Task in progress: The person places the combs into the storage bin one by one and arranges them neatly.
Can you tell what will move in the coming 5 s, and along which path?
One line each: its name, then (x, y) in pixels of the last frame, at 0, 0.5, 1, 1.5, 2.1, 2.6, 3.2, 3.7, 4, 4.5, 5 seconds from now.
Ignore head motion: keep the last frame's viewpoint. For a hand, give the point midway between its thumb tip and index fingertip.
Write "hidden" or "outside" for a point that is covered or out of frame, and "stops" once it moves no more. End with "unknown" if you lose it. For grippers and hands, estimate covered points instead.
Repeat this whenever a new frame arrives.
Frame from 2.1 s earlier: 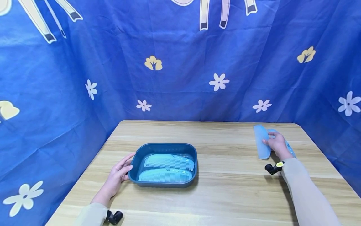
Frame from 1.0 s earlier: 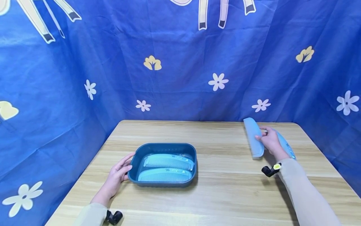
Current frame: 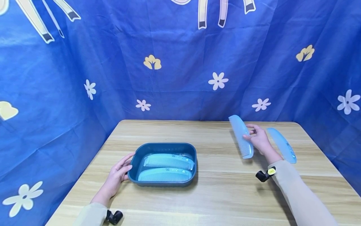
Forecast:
light blue plastic comb: (241, 136) (235, 136) (229, 137) (222, 137) (209, 138) (198, 138) (184, 140) (176, 141) (173, 145) (169, 150) (168, 155)
right hand: (237, 131) (230, 130) (224, 130) (216, 131) (203, 131) (191, 131) (177, 133) (167, 135) (164, 139) (161, 146) (159, 150)

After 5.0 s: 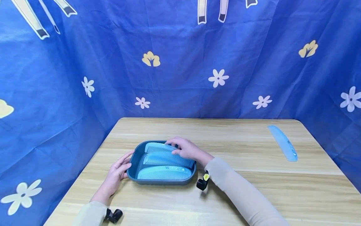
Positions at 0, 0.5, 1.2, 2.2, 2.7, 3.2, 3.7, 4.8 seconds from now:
right hand: (158, 149) (158, 152) (159, 146) (170, 137) (177, 135) (185, 134) (191, 134) (210, 136)

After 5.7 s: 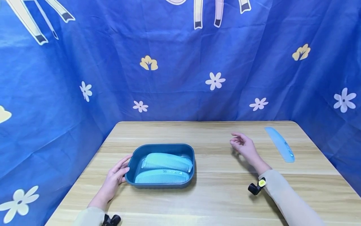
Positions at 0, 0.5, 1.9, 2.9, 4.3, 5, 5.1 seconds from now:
right hand: (223, 139) (230, 136) (258, 129) (274, 135) (273, 141) stops

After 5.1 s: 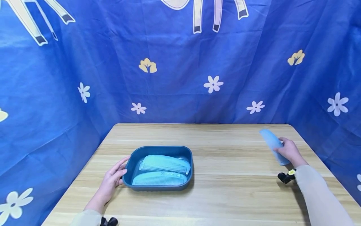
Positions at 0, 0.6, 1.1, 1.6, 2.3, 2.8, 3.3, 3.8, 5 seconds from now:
light blue plastic comb: (275, 146) (275, 146) (274, 145) (269, 144) (257, 144) (251, 144) (244, 145) (236, 146) (211, 154)
right hand: (269, 144) (270, 142) (270, 141) (266, 140) (254, 139) (247, 140) (241, 141) (232, 143) (206, 149)

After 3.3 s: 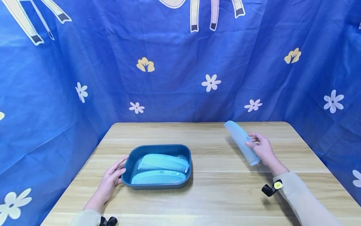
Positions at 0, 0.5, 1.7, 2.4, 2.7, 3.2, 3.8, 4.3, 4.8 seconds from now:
light blue plastic comb: (242, 143) (234, 144) (209, 152) (189, 153) (181, 153) (167, 151) (160, 162) (158, 170) (158, 173)
right hand: (239, 139) (230, 141) (204, 148) (184, 148) (176, 148) (163, 148) (155, 159) (153, 166) (154, 166)

